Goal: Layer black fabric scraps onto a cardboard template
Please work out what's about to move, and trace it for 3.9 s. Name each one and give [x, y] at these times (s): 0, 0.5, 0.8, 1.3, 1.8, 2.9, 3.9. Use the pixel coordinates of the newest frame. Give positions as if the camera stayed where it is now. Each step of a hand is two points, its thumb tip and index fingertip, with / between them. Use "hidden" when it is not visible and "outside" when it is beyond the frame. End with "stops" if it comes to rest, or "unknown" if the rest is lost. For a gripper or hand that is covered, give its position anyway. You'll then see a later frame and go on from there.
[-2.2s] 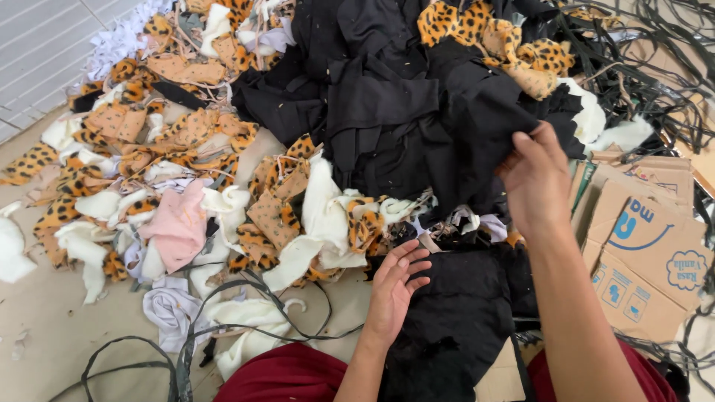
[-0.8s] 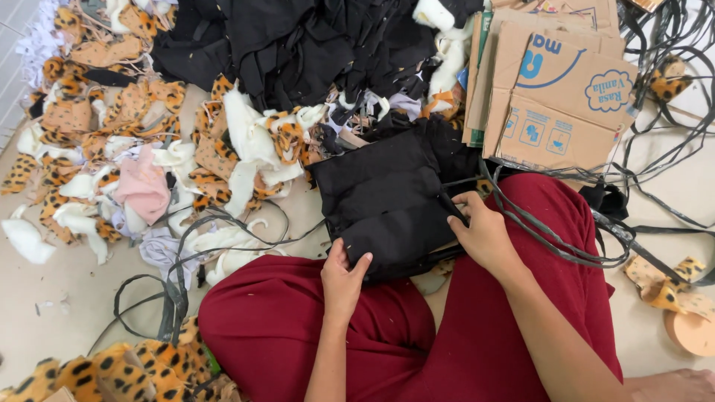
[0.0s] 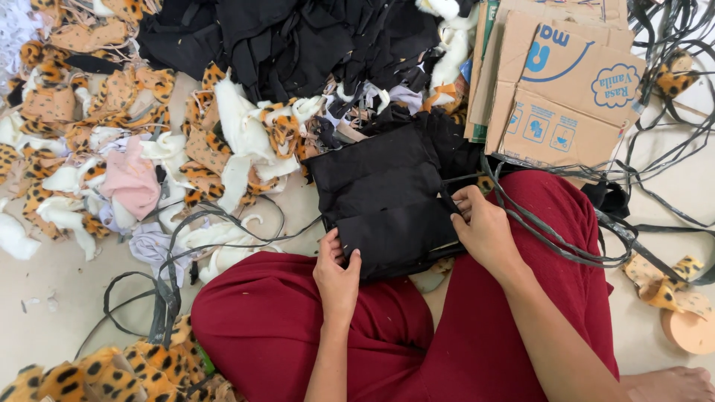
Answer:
black fabric scrap: [397, 233] [424, 226] [391, 215] [402, 233] [400, 231] [397, 233] [391, 244]
left hand: [357, 252]/[337, 230] [438, 234]/[426, 219] [371, 192]/[356, 193] [355, 248]/[341, 237] [347, 253]/[334, 240] [344, 255]/[331, 238] [379, 201]/[360, 171]
right hand: [455, 219]/[456, 201] [431, 235]/[428, 188] [420, 236]/[414, 225] [441, 211]/[442, 199] [447, 206]/[447, 191] [445, 213]/[448, 196] [384, 195]/[385, 162]

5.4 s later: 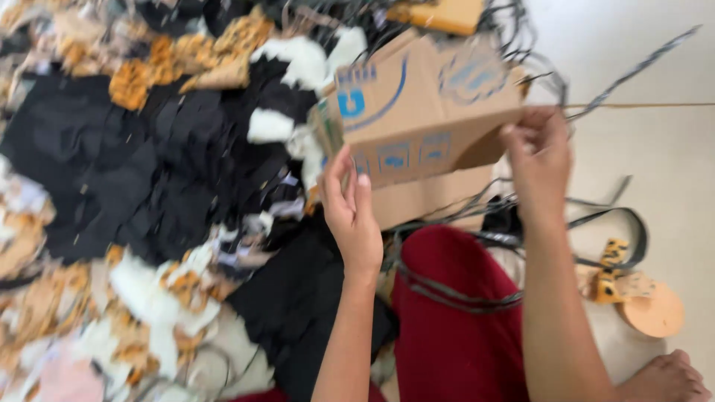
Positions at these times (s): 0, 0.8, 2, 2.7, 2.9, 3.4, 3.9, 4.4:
cardboard square with blue print: [427, 112] [311, 317] stops
black fabric scrap: hidden hidden [158, 168] [158, 168] [158, 168] [152, 177] [184, 183] [309, 337]
left hand: [362, 175]/[346, 148] [267, 365]/[249, 353] [292, 322]/[263, 300] [251, 320]/[240, 300] [195, 305]/[194, 283] [162, 297]/[182, 273] [135, 327]/[121, 303] [225, 335]/[238, 333]
right hand: [511, 131]/[523, 113] [356, 296]/[345, 268] [290, 318]/[270, 296] [285, 298]/[275, 280] [202, 240]/[186, 232] [149, 166]/[147, 165] [115, 208]/[106, 197] [274, 362]/[274, 345]

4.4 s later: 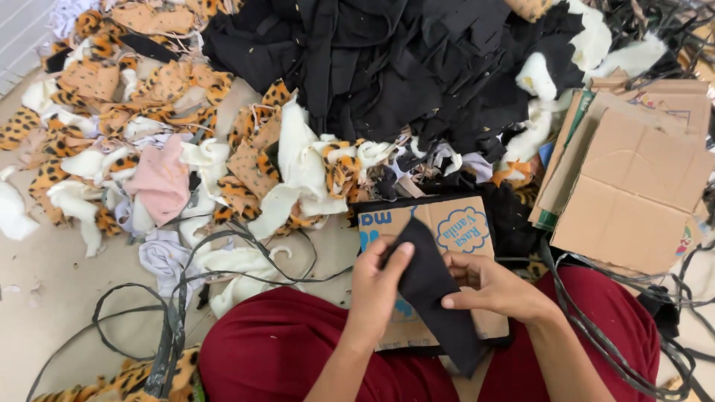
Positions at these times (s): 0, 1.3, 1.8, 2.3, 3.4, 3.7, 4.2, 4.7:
black fabric scrap: [436, 293] [421, 224] [419, 225] [422, 223] [422, 221] [421, 220] [429, 224] [429, 224]
left hand: [407, 246]/[413, 251] [364, 228]/[355, 216] [365, 223]/[348, 218] [363, 227]/[354, 226] [362, 225]/[349, 211] [359, 225]/[351, 207] [425, 244]/[410, 207] [419, 228]/[399, 192]
right hand: [441, 302]/[438, 284] [479, 206]/[492, 187] [480, 206]/[492, 188] [478, 206]/[492, 187] [479, 207]/[495, 186] [480, 207]/[493, 187] [425, 231]/[432, 200] [444, 174]/[443, 153]

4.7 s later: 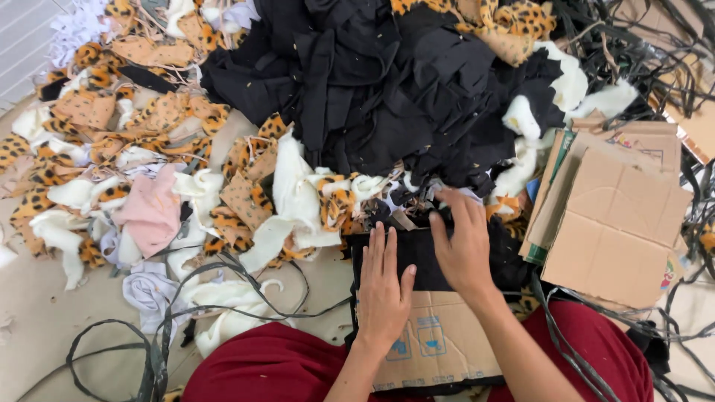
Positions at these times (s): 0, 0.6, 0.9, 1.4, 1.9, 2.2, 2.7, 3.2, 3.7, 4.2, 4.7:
black fabric scrap: hidden [388, 143] [396, 179] [408, 255] [443, 290] [443, 291] [479, 336] [439, 339] [425, 315] [430, 312] [430, 312]
left hand: [412, 265]/[393, 229] [382, 253]/[381, 225] [386, 253]/[402, 231] [387, 252]/[402, 230] [438, 302]/[447, 280] [443, 306]/[415, 257] [484, 358]/[479, 335] [401, 307]/[419, 316] [361, 307]/[369, 306] [369, 309]/[364, 306] [368, 311]/[362, 309]
right hand: [437, 212]/[435, 192] [425, 149]/[416, 145] [444, 208]/[432, 196] [434, 341]/[424, 330] [466, 266]/[451, 264] [466, 298]/[460, 298] [479, 339]/[502, 319] [466, 349]/[481, 350] [474, 320]/[467, 290] [489, 298]/[502, 283] [487, 294]/[500, 283]

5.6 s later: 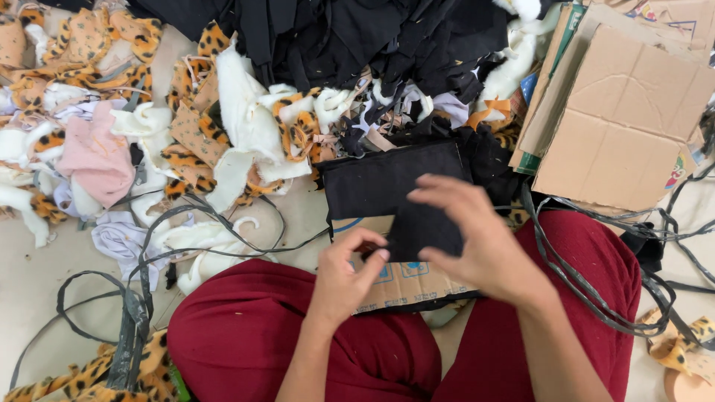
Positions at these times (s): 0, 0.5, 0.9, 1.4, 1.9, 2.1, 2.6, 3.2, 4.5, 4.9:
black fabric scrap: [422, 229] [443, 254] [408, 235] [408, 238] [408, 239] [408, 239] [407, 242] [396, 241] stops
left hand: [386, 251]/[387, 243] [410, 285]/[410, 285] [356, 234]/[351, 225] [347, 237]/[339, 225] [348, 237]/[335, 230] [347, 237]/[333, 233] [338, 230]/[322, 225] [357, 167]/[352, 160] [349, 152]/[347, 146] [332, 144]/[341, 128]
right hand: [423, 256]/[412, 194] [478, 211]/[489, 204] [464, 220]/[467, 201] [470, 217]/[476, 201] [474, 216]/[481, 205] [474, 217]/[480, 206] [473, 217]/[482, 207] [401, 96]/[400, 80] [386, 8]/[397, 1] [358, 34]/[362, 2]

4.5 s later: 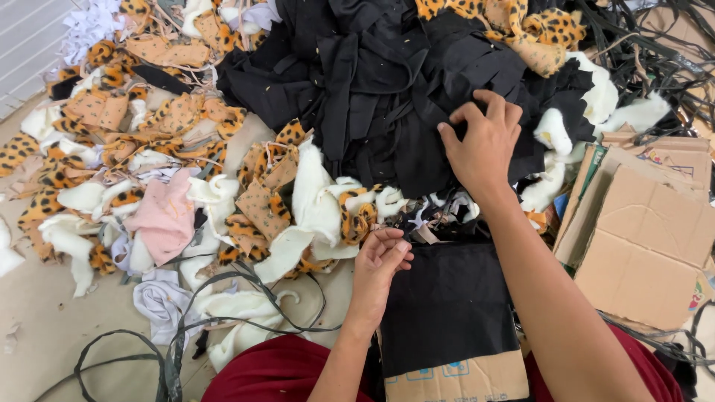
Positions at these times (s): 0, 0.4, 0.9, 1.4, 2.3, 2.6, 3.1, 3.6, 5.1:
black fabric scrap: hidden hidden [382, 133] [408, 214] [473, 326] [467, 346] [458, 387] [456, 383] [470, 380]
left hand: [406, 243]/[402, 235] [394, 234]/[398, 219] [358, 223]/[385, 196] [413, 239]/[406, 206] [451, 279]/[466, 261] [439, 323]/[444, 307] [418, 390]/[417, 356] [417, 378]/[414, 360] [405, 376]/[403, 363]
right hand: [447, 127]/[458, 124] [421, 144]/[433, 123] [409, 133]/[408, 132] [404, 263]/[408, 265] [502, 298]/[490, 290] [510, 381]/[501, 353] [548, 369]/[533, 370] [528, 347]/[527, 324] [525, 367]/[520, 364]

